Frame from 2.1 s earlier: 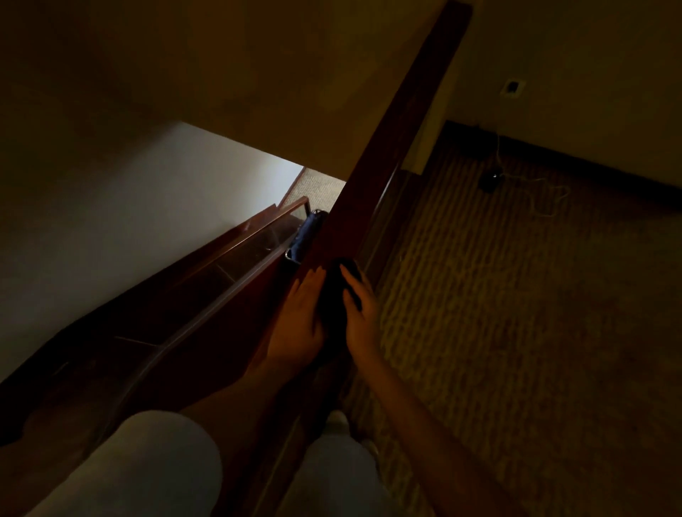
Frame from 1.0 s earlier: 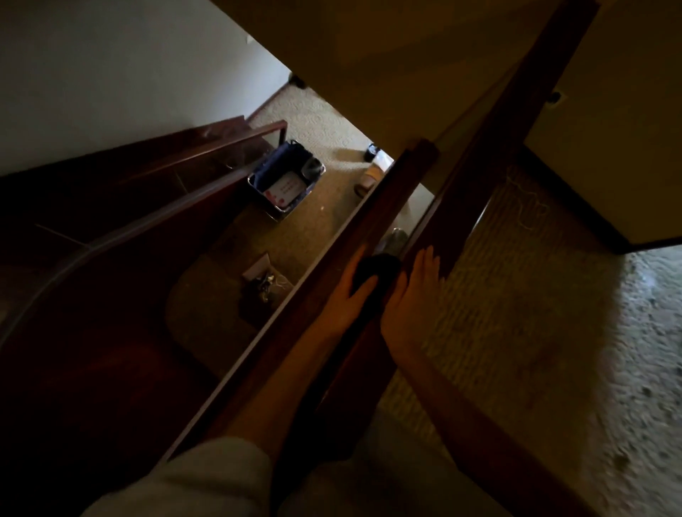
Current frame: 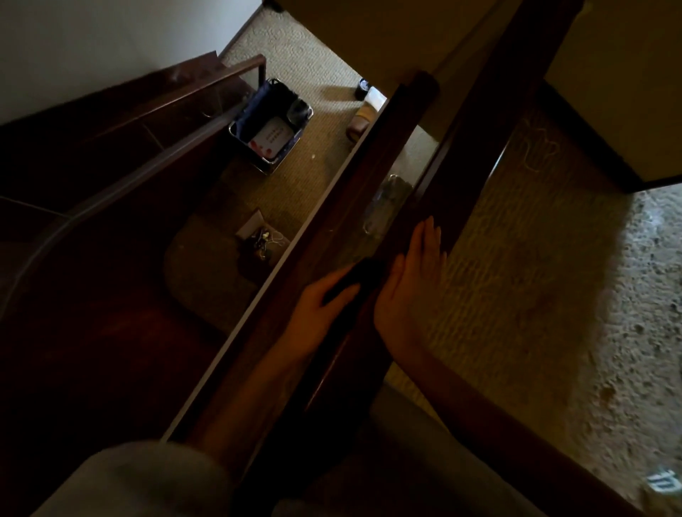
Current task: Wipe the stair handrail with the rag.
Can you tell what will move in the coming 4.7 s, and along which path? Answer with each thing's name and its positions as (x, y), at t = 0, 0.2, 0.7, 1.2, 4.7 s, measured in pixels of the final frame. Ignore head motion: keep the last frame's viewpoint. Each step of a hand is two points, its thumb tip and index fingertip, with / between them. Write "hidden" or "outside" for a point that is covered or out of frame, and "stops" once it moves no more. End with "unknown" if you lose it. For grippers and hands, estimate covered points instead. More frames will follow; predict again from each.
black rag: (357, 279) (343, 293) (336, 301) (334, 305) (503, 49)
left hand: (355, 288)/(365, 265) (343, 299)/(351, 284) (333, 306)/(341, 291) (332, 310)/(344, 300) (442, 187)/(430, 167)
right hand: (405, 254)/(426, 224) (404, 254)/(425, 225) (401, 256)/(423, 227) (401, 255)/(424, 225) (490, 66)/(492, 30)

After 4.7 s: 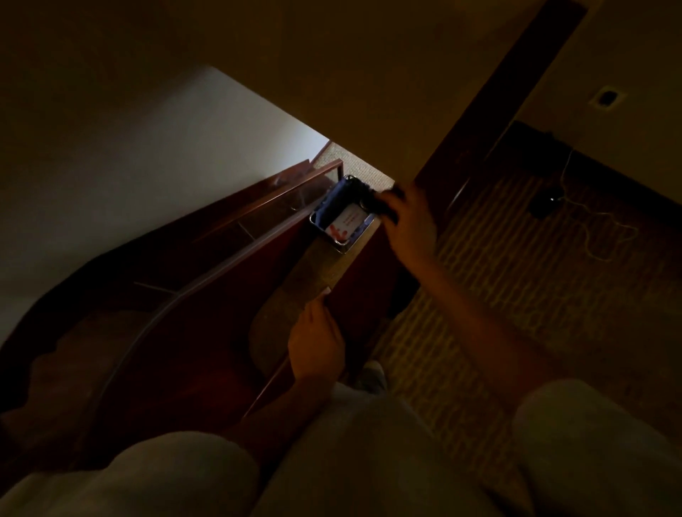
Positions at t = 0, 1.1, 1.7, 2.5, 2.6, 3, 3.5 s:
black rag: (386, 205) (414, 265) (419, 264) (348, 293) (363, 271) (356, 244) (326, 220)
left hand: (334, 324)/(323, 306) (326, 311)/(313, 295) (322, 308)/(313, 296) (326, 307)/(316, 293) (326, 308)/(316, 295) (325, 307)/(322, 303) (328, 222)/(321, 204)
right hand: (375, 219)/(372, 193) (402, 270)/(447, 269) (409, 270)/(424, 259) (356, 311)/(336, 273) (376, 280)/(358, 241) (340, 246)/(330, 221) (332, 217)/(328, 209)

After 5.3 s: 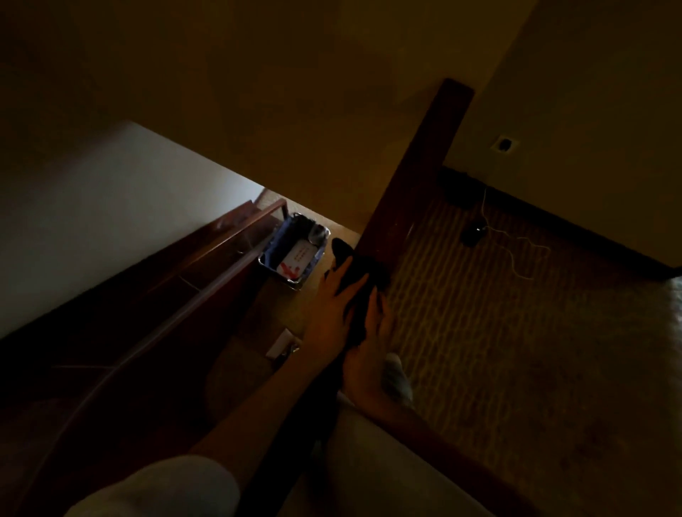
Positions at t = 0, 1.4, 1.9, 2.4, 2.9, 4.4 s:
black rag: (357, 279) (407, 168) (438, 101) (423, 120) (387, 197) (403, 244)
left hand: (357, 297)/(362, 271) (358, 260)/(345, 256) (358, 257)/(346, 253) (358, 263)/(352, 259) (366, 259)/(346, 250) (360, 250)/(342, 244)
right hand: (356, 317)/(372, 292) (409, 186)/(415, 184) (427, 113)/(425, 99) (424, 129)/(425, 127) (384, 217)/(376, 203) (401, 245)/(410, 236)

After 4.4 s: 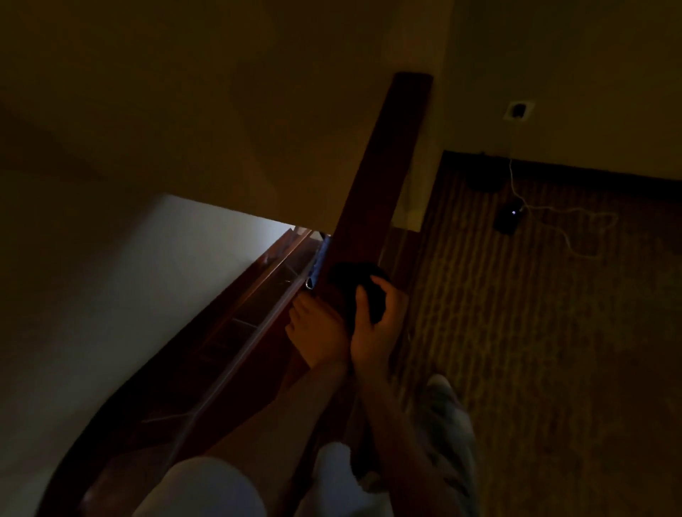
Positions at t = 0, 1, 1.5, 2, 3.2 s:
black rag: (362, 288) (415, 138) (427, 117) (430, 126) (408, 194)
left hand: (321, 302)/(304, 297) (369, 241)/(356, 209) stops
right hand: (360, 290)/(370, 276) (402, 138)/(421, 138) (429, 107)/(432, 122) (430, 121)/(428, 120) (409, 180)/(408, 182)

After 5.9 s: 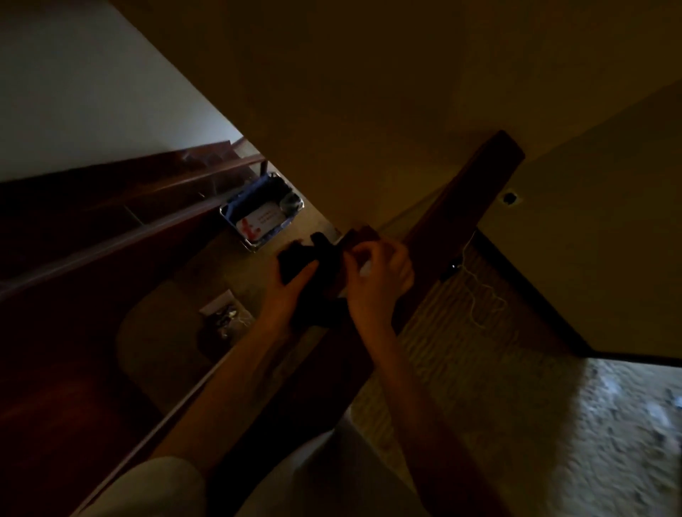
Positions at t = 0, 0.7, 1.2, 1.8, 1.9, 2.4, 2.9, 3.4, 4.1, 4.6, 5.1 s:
black rag: (312, 272) (363, 270) (344, 298) (369, 289) (383, 272) (344, 317) (318, 326) (383, 251) (470, 154) (460, 156) (478, 146)
left hand: (315, 262)/(304, 242) (371, 280)/(373, 270) (352, 304)/(350, 306) (378, 294)/(379, 281) (389, 272)/(389, 263) (354, 327)/(358, 311) (320, 334)/(326, 315) (381, 255)/(386, 244) (469, 156)/(467, 150) (467, 156)/(467, 157) (487, 146)/(487, 142)
right hand: (354, 254)/(363, 250) (400, 276)/(416, 269) (397, 277)/(413, 268) (401, 275)/(416, 266) (405, 276)/(415, 267) (407, 280)/(414, 266) (404, 282)/(413, 266) (452, 214)/(471, 201) (488, 163)/(505, 152) stops

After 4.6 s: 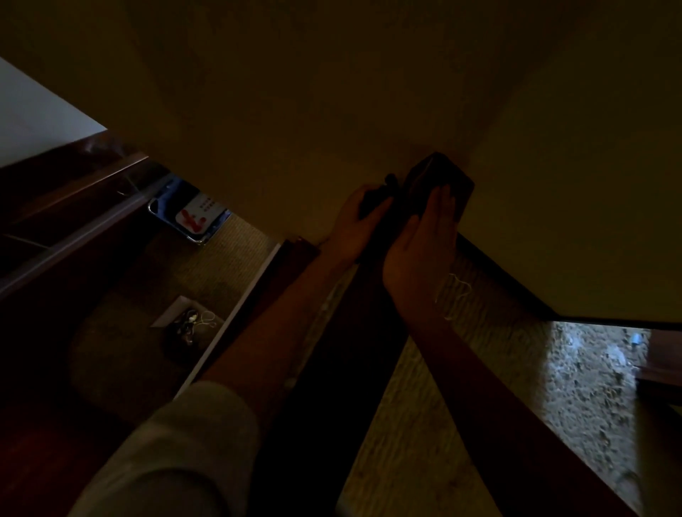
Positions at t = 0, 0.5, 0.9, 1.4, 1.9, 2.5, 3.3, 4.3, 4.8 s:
black rag: (378, 199) (404, 184) (399, 197) (377, 224) (283, 430) outside (351, 455) (442, 202) (370, 343)
left hand: (388, 202)/(390, 198) (416, 186)/(416, 176) (414, 200)/(414, 182) (388, 229)/(391, 213) (303, 447)/(310, 396) outside (328, 475)/(339, 421) (422, 192)/(408, 201) (331, 363)/(322, 350)
right hand: (420, 215)/(444, 188) (420, 215)/(443, 189) (419, 216)/(443, 189) (422, 215)/(444, 188) (400, 281)/(410, 249) outside/(180, 494) (356, 491)/(389, 420) (453, 204)/(464, 209) (382, 370)/(388, 360)

